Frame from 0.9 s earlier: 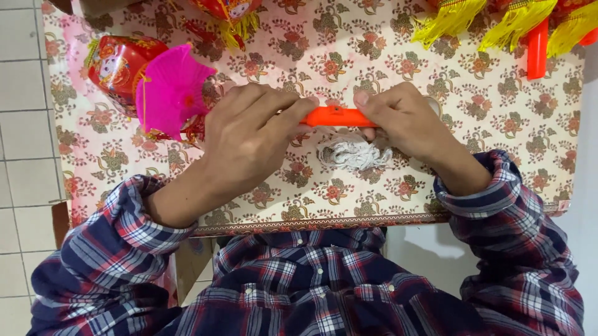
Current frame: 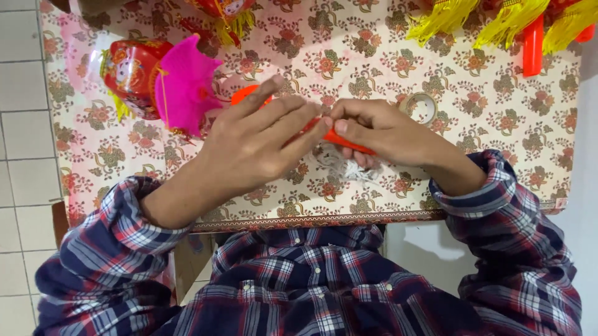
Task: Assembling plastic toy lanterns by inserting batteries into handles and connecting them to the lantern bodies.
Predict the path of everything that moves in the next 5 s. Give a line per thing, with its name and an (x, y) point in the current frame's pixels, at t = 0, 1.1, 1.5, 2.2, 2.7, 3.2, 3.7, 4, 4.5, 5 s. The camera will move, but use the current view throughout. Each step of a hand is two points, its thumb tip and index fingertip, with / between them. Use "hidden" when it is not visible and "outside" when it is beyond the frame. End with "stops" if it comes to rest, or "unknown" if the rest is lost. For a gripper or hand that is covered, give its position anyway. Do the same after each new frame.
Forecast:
red toy lantern with pink canopy: (159, 79) (155, 81) (172, 95) (260, 83) (278, 87) (265, 89) (185, 106) (166, 98) (163, 91) (163, 91)
orange plastic lantern handle: (336, 136) (340, 129) (364, 97) (409, 60) (411, 67) (398, 71) (360, 87) (344, 105) (345, 109) (345, 123)
left hand: (314, 123)/(324, 117) (210, 135)/(221, 130) (342, 128)/(330, 87) (248, 97)/(247, 40) (257, 96)/(259, 43) (249, 105)/(251, 45) (180, 149)/(160, 66) (150, 129)/(156, 55) (232, 156)/(244, 142) (321, 114)/(322, 100)
right hand: (337, 127)/(328, 136) (358, 99)/(336, 127) (361, 92)/(362, 101) (416, 56)/(403, 47) (439, 57)/(405, 59) (408, 63)/(393, 49) (359, 95)/(353, 76) (349, 108)/(339, 89) (347, 108)/(337, 96) (343, 122)/(335, 115)

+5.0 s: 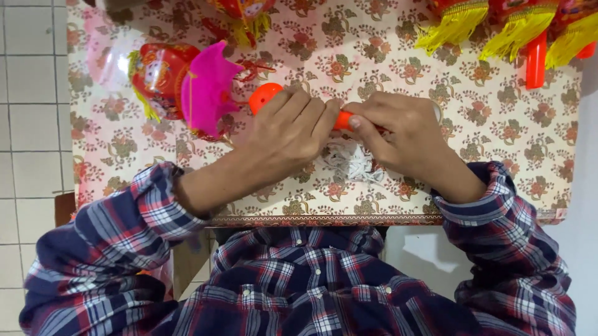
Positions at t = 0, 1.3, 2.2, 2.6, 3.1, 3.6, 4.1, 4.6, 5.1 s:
orange plastic lantern handle: (353, 121) (348, 114) (350, 115) (345, 117) (344, 115) (346, 113) (352, 111) (345, 107) (344, 108)
left hand: (331, 112)/(332, 98) (340, 123)/(322, 98) (341, 125)/(324, 98) (339, 122)/(328, 97) (331, 113)/(324, 97) (339, 119)/(324, 98) (340, 121)/(323, 102) (335, 112)/(322, 94) (336, 112)/(319, 96)
right hand: (352, 120)/(343, 114) (345, 125)/(353, 108) (346, 130)/(358, 101) (339, 127)/(361, 103) (351, 125)/(352, 99) (347, 124)/(361, 100) (343, 120)/(348, 111) (357, 114)/(353, 92) (350, 112)/(353, 102)

